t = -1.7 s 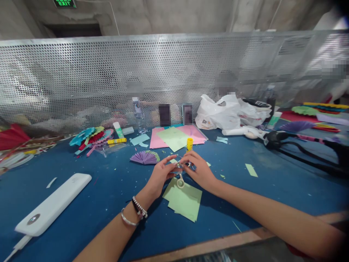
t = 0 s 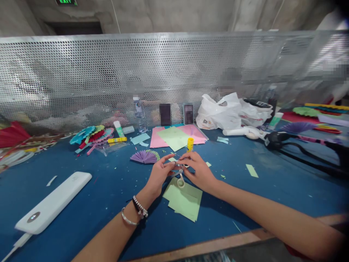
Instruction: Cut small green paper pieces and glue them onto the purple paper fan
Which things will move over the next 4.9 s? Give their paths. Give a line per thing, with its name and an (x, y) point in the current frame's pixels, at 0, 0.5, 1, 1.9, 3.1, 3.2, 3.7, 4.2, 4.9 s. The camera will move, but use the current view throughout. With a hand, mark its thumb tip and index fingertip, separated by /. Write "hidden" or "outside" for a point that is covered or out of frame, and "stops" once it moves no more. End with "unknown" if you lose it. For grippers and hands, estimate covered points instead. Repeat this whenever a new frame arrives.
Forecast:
yellow glue stick: (190, 144) (190, 144) (190, 144) (190, 144) (201, 139) (202, 138) (189, 155) (185, 163) (189, 163)
yellow glue stick cap: hidden hidden (189, 153) hidden (198, 152) stops
right hand: (185, 168)/(178, 164) (181, 165)/(180, 164) (181, 165)/(181, 164) (190, 157)/(190, 156) (196, 140)/(196, 138) (198, 139)/(197, 137) (182, 163)/(182, 156) (180, 167)/(178, 161) (181, 166)/(181, 160)

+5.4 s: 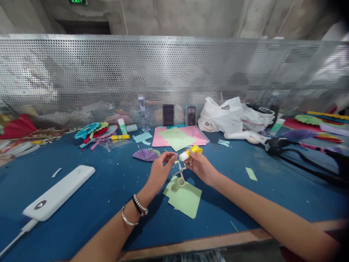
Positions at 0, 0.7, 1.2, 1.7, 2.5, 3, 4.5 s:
left hand: (176, 156)/(176, 156) (181, 161)/(178, 168) (180, 160)/(180, 169) (178, 160)/(178, 168) (177, 164)/(179, 170) (181, 163)/(180, 171) (181, 163)/(179, 173)

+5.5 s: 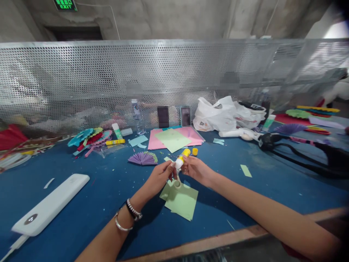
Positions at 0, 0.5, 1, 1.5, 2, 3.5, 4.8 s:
yellow glue stick: (183, 158) (206, 137) (202, 138) (198, 141) (195, 143) stops
small green paper piece: hidden hidden hidden hidden hidden (176, 173) (182, 153)
left hand: (175, 163)/(176, 174) (163, 152)/(166, 163) (158, 150)/(164, 161) (158, 151)/(164, 162) (157, 152)/(164, 170) (177, 170)/(188, 209) (146, 157)/(136, 158)
right hand: (183, 157)/(182, 160) (200, 137)/(203, 138) (198, 141)/(202, 139) (194, 145)/(197, 143) (197, 143)/(203, 137) (181, 177)/(179, 176) (186, 156)/(183, 154)

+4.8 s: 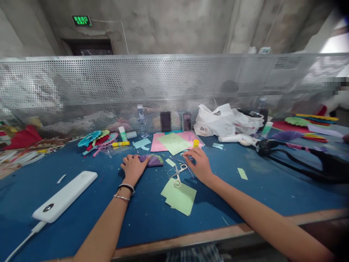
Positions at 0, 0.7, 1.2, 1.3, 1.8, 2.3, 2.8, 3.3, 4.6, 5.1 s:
purple pleated paper fan: (151, 160) (151, 150) (163, 168) (164, 168) (167, 169) (166, 169) (165, 167) (163, 165) (167, 165) (168, 168)
small green paper piece: (182, 154) (180, 156) (178, 159) (176, 161) (176, 164) (175, 164) (173, 162) (173, 160) hidden hidden
left hand: (149, 158)/(140, 159) (146, 147)/(146, 147) (165, 158)/(163, 157) (167, 159)/(165, 158) (171, 160)/(168, 160) (169, 160)/(166, 160) (167, 157)/(163, 158) (167, 156)/(162, 155) (169, 158)/(169, 159) (172, 161)/(174, 163)
right hand: (186, 157)/(184, 155) (184, 159)/(182, 158) (183, 161)/(180, 160) (181, 163)/(178, 162) (179, 166)/(177, 165) (179, 167)/(177, 165) (179, 168)/(174, 164) (179, 167)/(174, 161) (178, 171)/(175, 162) (178, 168)/(175, 162)

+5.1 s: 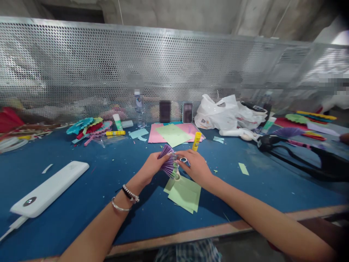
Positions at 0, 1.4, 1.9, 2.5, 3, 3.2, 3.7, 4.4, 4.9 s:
purple pleated paper fan: (168, 162) (170, 166) (170, 166) (168, 171) (170, 171) (169, 172) (170, 171) (164, 159) (172, 158)
left hand: (172, 154)/(173, 156) (174, 155)/(171, 160) (175, 156)/(170, 163) (175, 157)/(171, 163) (175, 159)/(170, 165) (176, 159)/(171, 164) (177, 160)/(172, 165) (163, 146)/(161, 149) (171, 151)/(171, 156)
right hand: (178, 161)/(175, 154) (180, 158)/(179, 157) (180, 158)/(179, 158) (181, 159)/(180, 158) (181, 159)/(180, 158) (181, 159)/(180, 158) (181, 159)/(181, 158) (168, 178)/(170, 177) (179, 155)/(181, 158)

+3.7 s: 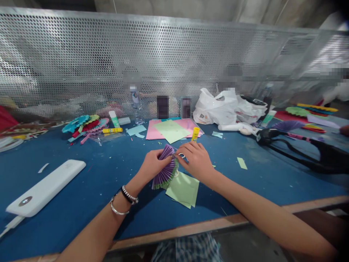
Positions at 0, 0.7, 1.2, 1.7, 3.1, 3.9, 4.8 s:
purple pleated paper fan: (166, 167) (161, 156) (168, 155) (172, 157) (174, 157) (146, 148) (143, 147)
left hand: (174, 156)/(169, 161) (159, 143)/(158, 146) (168, 148)/(169, 153) (176, 156)/(178, 162) (176, 162)/(176, 159) (150, 152)/(139, 142) (166, 151)/(165, 169)
right hand: (178, 155)/(178, 154) (165, 175)/(168, 173) (176, 151)/(178, 154) (177, 152)/(179, 153) (176, 156)/(179, 157) (175, 186)/(169, 169) (176, 158)/(181, 158)

